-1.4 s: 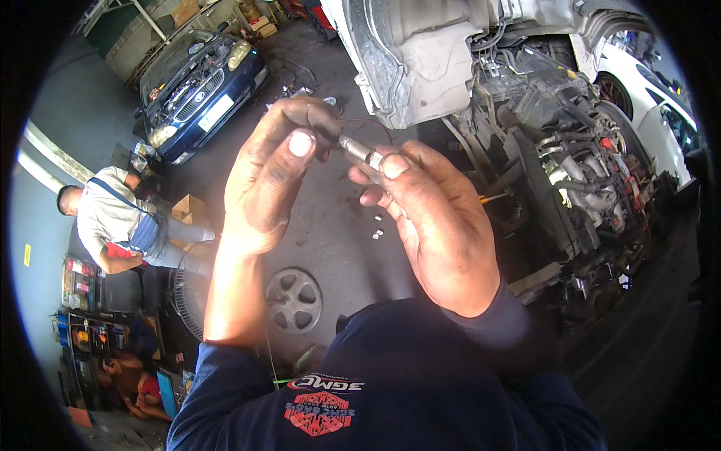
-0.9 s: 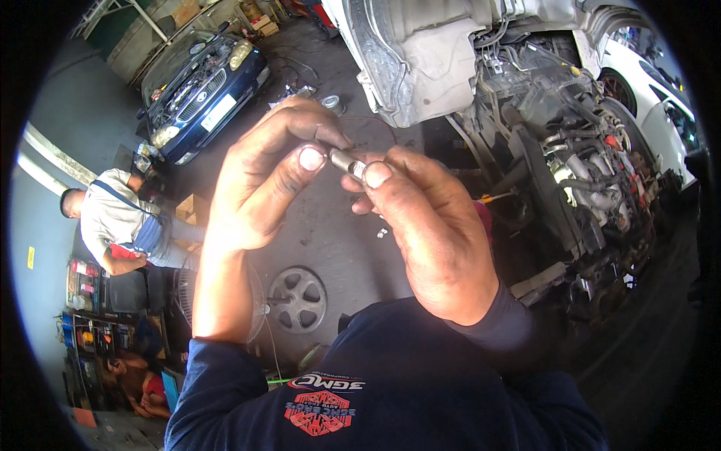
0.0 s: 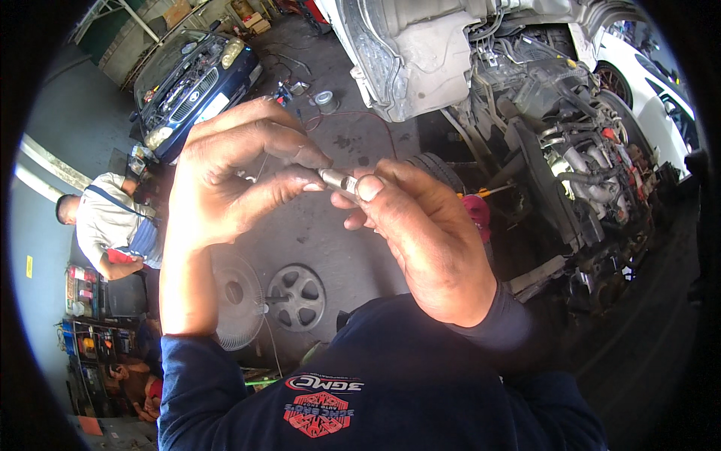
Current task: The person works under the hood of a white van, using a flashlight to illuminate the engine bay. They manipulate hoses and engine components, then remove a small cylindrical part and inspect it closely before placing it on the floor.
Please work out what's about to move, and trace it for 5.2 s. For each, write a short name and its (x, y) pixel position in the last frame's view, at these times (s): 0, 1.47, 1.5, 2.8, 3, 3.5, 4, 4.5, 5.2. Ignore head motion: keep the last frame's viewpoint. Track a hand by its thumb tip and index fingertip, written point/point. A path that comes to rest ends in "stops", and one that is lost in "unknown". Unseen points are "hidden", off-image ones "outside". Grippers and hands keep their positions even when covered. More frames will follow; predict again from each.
metal hose clamp: (339, 180) (331, 230) (332, 229) (384, 222) (375, 215) (313, 216) (273, 187) (258, 142) (267, 102)
left hand: (314, 190)/(313, 159) (298, 244)/(302, 213) (300, 246)/(303, 216) (370, 231)/(369, 217) (362, 217)/(363, 216) (299, 213)/(307, 219) (263, 196)/(263, 187) (250, 141)/(250, 140) (267, 97)/(270, 104)
right hand: (361, 190)/(335, 190) (351, 238)/(326, 237) (351, 237)/(326, 236) (399, 205)/(374, 223) (386, 209)/(377, 218) (316, 206)/(324, 220) (284, 175)/(290, 181) (263, 138)/(260, 144) (286, 97)/(290, 101)

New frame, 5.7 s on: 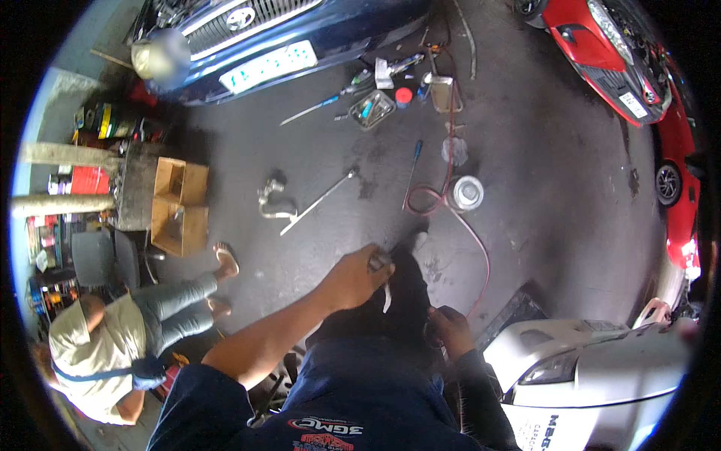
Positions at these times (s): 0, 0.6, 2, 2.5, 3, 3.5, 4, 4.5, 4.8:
metal hose clamp: (384, 282) hidden hidden hidden (445, 281) outside outside outside outside
long blue-handled screwdriver: (310, 110) (310, 110) (346, 104) (295, 127) (387, 222) (361, 402) outside (317, 434) (323, 448)
left hand: (391, 269)/(383, 262) (348, 149)/(340, 147) (328, 116)/(324, 116) (305, 136)/(302, 139) (300, 184)/(318, 184) (268, 321)/(304, 314) (273, 392)/(313, 392) (243, 396)/(252, 345) (238, 403)/(259, 366)
right hand: (433, 308)/(430, 320) (429, 208)/(431, 226) (400, 259)/(401, 258) (413, 207)/(410, 212) (477, 282)/(462, 285) outside outside outside outside

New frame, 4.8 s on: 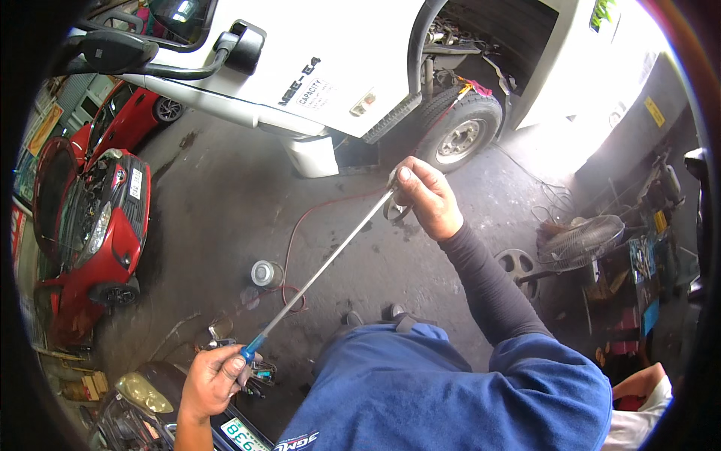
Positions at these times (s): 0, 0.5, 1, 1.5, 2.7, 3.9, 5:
metal hose clamp: (394, 198) (399, 199) (406, 201) (404, 198) (389, 214) (265, 258) (258, 245)
long blue-handled screwdriver: (315, 276) (320, 267) (302, 243) (296, 244) (262, 238) (208, 259) (209, 281)
left hand: (245, 360)/(254, 357) (236, 338)/(244, 334) (215, 317)/(211, 304) (205, 305)/(205, 291) (174, 283)/(164, 251) (156, 264)/(161, 245) (158, 268)/(157, 296)
right hand: (400, 171)/(393, 183) (398, 174)/(394, 192) (415, 167)/(402, 177) (417, 163)/(402, 175) (390, 175)/(391, 198) (246, 274)/(263, 260) (247, 267)/(260, 245)

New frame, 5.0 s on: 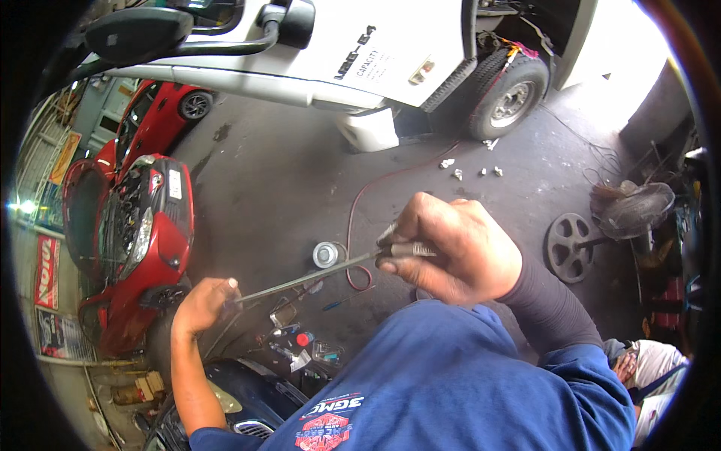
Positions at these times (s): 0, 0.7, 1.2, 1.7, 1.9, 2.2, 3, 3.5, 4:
metal hose clamp: (403, 247) (507, 171) (573, 132) (578, 74) (578, 53) (579, 40) (576, 9) (568, 6) outside
long blue-handled screwdriver: (295, 282) (485, 130) (591, 116) (584, 60) (580, 36) (586, 33) outside outside outside
left hand: (233, 278)/(233, 307) (501, 155)/(501, 168) (582, 146)/(573, 139) (576, 68)/(576, 69) (578, 45)/(573, 49) (572, 30)/(576, 38) (572, 3)/(574, 9) (563, 1)/(566, 7) outside
right hand: (390, 275)/(407, 248) (502, 176)/(501, 159) (584, 120)/(576, 128) (577, 79)/(578, 83) (582, 60)/(584, 66) (585, 43)/(585, 49) (576, 8)/(578, 13) (568, 3)/(569, 7) (585, 16)/(577, 16)

